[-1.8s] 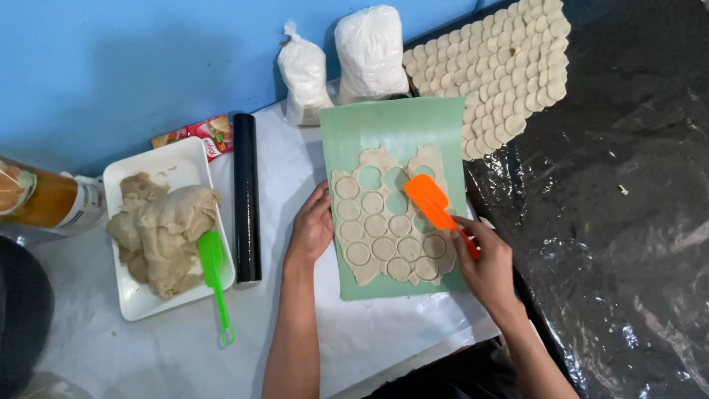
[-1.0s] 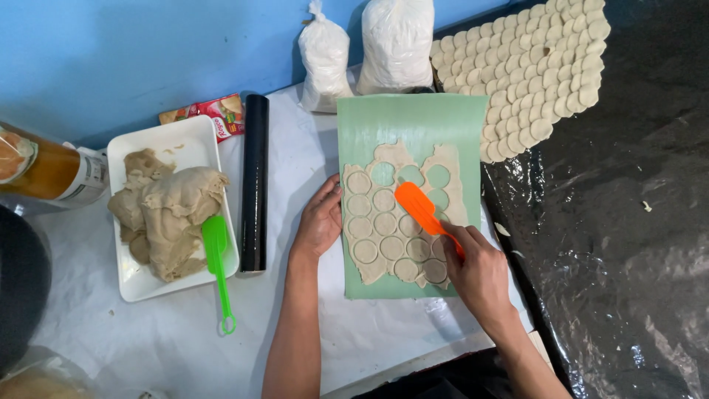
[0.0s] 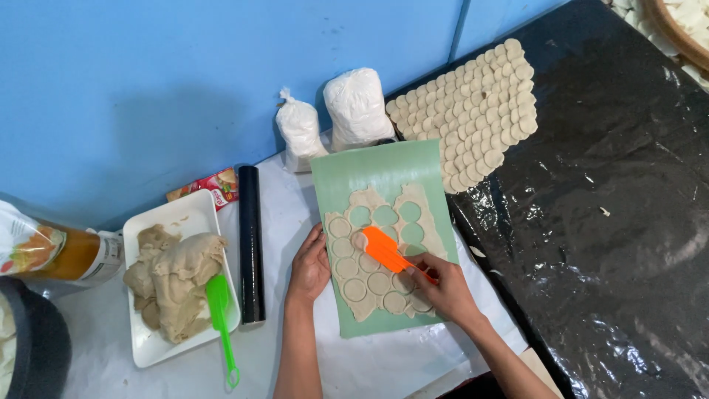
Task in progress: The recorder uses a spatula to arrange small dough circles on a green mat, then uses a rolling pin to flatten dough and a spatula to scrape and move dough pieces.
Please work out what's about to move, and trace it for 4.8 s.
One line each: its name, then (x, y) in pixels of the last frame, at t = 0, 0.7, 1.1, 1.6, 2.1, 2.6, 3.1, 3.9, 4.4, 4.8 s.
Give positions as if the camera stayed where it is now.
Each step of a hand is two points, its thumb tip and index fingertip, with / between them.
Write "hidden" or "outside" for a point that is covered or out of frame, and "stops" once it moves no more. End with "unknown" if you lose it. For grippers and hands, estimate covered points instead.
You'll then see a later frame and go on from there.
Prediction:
orange spatula: (390, 254) (524, 182) (524, 176) (527, 174) (370, 241) (365, 237) (360, 237) (482, 196) (530, 169) (539, 172)
small dough circle: (359, 241) (500, 156) (504, 152) hidden hidden hidden hidden hidden hidden hidden
small dough circle: (339, 227) (339, 227) (339, 227) (339, 227) (339, 227) (339, 227) (339, 227) (457, 171) (509, 145) (505, 150)
right hand: (412, 271)/(410, 261) (532, 202)/(532, 197) (533, 194)/(535, 189) (535, 208)/(538, 184) (395, 266)/(386, 243) (390, 261)/(382, 242) (384, 258)/(377, 239) (491, 223)/(491, 208) (535, 190)/(538, 177) (542, 210)/(546, 184)

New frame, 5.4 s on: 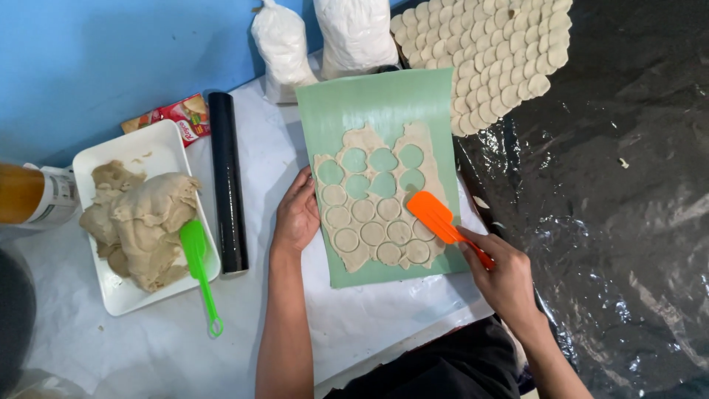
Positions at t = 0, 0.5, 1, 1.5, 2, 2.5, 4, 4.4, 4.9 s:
orange spatula: (440, 222) (427, 218) (425, 223) (415, 227) (514, 149) (567, 114) (458, 176) (445, 185) (434, 191)
green mat with cut dough sheet: (385, 178) (385, 178) (385, 178) (385, 178) (385, 178) (385, 178) (394, 133) (405, 121) (405, 130)
small dough circle: (389, 208) (389, 208) (389, 208) (387, 211) (493, 115) (555, 83) (583, 80) stops
left hand: (311, 181)/(320, 163) (312, 184)/(322, 167) (314, 186)/(322, 166) (314, 188)/(323, 171) (314, 190)/(323, 172) (313, 191)/(322, 174) (309, 146)/(318, 133) (318, 134)/(327, 119) (322, 142)/(332, 129)
right hand: (465, 246)/(463, 228) (451, 247)/(447, 227) (449, 247)/(444, 227) (440, 249)/(435, 233) (523, 180)/(521, 164) (571, 139)/(574, 127) (478, 209)/(479, 187) (469, 216)/(466, 193) (458, 219)/(454, 199)

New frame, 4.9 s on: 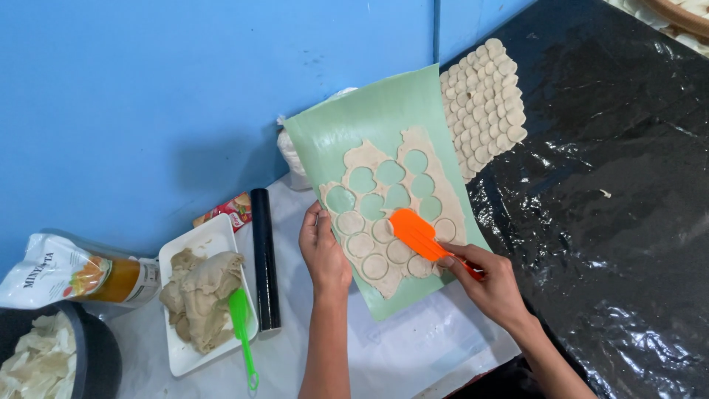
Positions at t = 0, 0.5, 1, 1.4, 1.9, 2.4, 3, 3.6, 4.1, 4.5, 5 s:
orange spatula: (423, 238) (423, 244) (520, 179) (544, 139) (548, 140) (475, 207) (417, 236) (407, 241) (409, 239) (465, 206) (545, 128)
green mat with cut dough sheet: (384, 192) (387, 196) (399, 205) (405, 210) (405, 213) (405, 210) (409, 209) (412, 213) (413, 214) (412, 218) (420, 222)
small dough circle: (383, 231) (386, 233) (490, 152) (518, 120) (517, 120) (517, 120) (517, 120) (517, 120) (517, 120) (517, 120) hidden
small dough circle: (350, 223) (350, 223) (350, 223) (350, 223) (350, 223) (350, 223) (350, 223) (350, 223) (361, 219) (424, 182) (518, 111)
left hand: (323, 210)/(331, 199) (329, 215)/(335, 204) (337, 220)/(343, 208) (340, 224)/(346, 214) (342, 224)/(348, 214) (342, 222)/(349, 211) (345, 221)/(353, 210) (348, 223)/(355, 213) (348, 223)/(355, 212) (346, 223)/(359, 212) (348, 225)/(363, 214)
right hand: (448, 260)/(443, 243) (451, 265)/(441, 254) (535, 206)/(531, 197) (556, 158)/(554, 151) (561, 162)/(562, 145) (498, 236)/(497, 215) (442, 260)/(437, 242) (434, 263)/(427, 245) (437, 260)/(428, 249) (488, 232)/(480, 220) (555, 152)/(552, 143)

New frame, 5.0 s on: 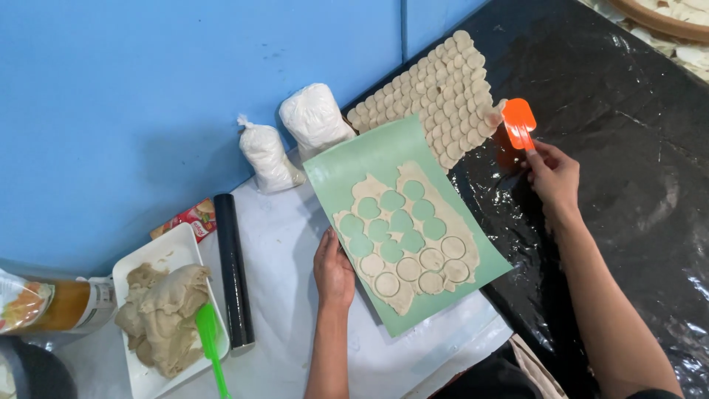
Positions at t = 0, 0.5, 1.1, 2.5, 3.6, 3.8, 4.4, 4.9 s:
orange spatula: (521, 127) (523, 128) (434, 213) (405, 251) (413, 248) (435, 229) (515, 142) (515, 121)
green mat with cut dough sheet: (402, 224) (402, 223) (399, 218) (402, 202) (407, 210) (404, 212) (413, 217) (414, 220)
small dough circle: (372, 265) (372, 265) (372, 265) (372, 265) (378, 237) (403, 213) (493, 118) (493, 106)
left hand: (329, 230)/(344, 217) (336, 237)/(343, 220) (341, 231)/(348, 215) (338, 210)/(347, 196) (343, 214)/(350, 202) (344, 218)/(350, 206) (349, 225)/(356, 213) (348, 228)/(354, 216)
right hand: (530, 151)/(527, 142) (537, 148)/(539, 136) (460, 235)/(455, 216) (434, 271)/(422, 251) (443, 268)/(432, 257) (461, 251)/(450, 240) (527, 169)/(523, 158) (528, 139)/(527, 131)

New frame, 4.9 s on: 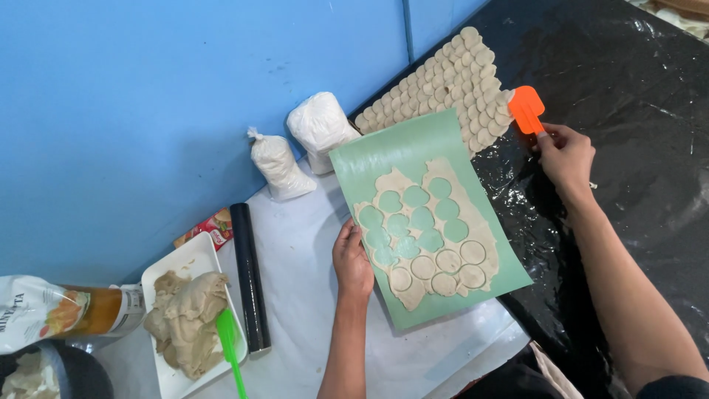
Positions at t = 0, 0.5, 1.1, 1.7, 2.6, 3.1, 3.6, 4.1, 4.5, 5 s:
orange spatula: (528, 115) (537, 109) (460, 233) (429, 241) (422, 248) (471, 190) (542, 99) (558, 84) (404, 237) (399, 245)
green mat with cut dough sheet: (423, 218) (423, 217) (371, 207) (345, 205) (342, 208) (344, 211) (350, 212) (348, 206) (348, 202) (340, 201)
small dough circle: (473, 252) (473, 252) (473, 252) (473, 252) (381, 242) (434, 175) (516, 79) stops
left hand: (357, 227)/(363, 215) (356, 225)/(364, 212) (310, 227)/(313, 213) (287, 227)/(292, 212) (285, 229)/(290, 213) (287, 230)/(292, 213) (292, 232)/(295, 215) (289, 227)/(296, 209) stops
right hand: (543, 135)/(541, 126) (553, 141)/(551, 117) (486, 261)/(482, 242) (456, 267)/(448, 245) (450, 265)/(445, 252) (490, 220)/(482, 208) (556, 120)/(553, 112) (570, 123)/(572, 99) (435, 253)/(428, 236) (428, 263)/(417, 246)

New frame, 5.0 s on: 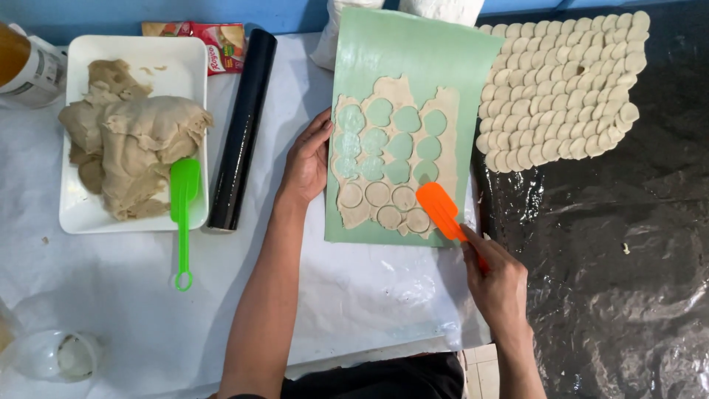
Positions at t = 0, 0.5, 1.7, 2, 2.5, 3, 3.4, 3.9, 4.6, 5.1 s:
orange spatula: (444, 215) (430, 215) (667, 132) (647, 125) (671, 122) (471, 197) (448, 215) (437, 214) (457, 201) (532, 171)
green mat with cut dough sheet: (402, 132) (401, 133) (415, 152) (428, 159) (426, 163) (429, 142) (432, 139) (431, 140) (428, 146) (430, 150)
small dough circle: (404, 197) (404, 197) (659, 100) (637, 91) stops
small dough circle: (378, 194) (378, 194) (378, 194) (378, 194) (378, 194) (378, 194) (378, 194) (378, 194) (419, 175) (503, 136)
left hand: (328, 124)/(340, 105) (326, 121)/(339, 103) (349, 131)/(355, 114) (361, 136)/(368, 119) (358, 136)/(368, 121) (356, 125)/(365, 106) stops
right hand: (466, 249)/(465, 226) (455, 244)/(452, 224) (662, 162)/(663, 149) (650, 151)/(649, 143) (664, 159)/(680, 139) (495, 233)/(497, 212) (468, 249)/(469, 225) (462, 242)/(459, 223) (480, 235)/(465, 221) (551, 207)/(539, 190)

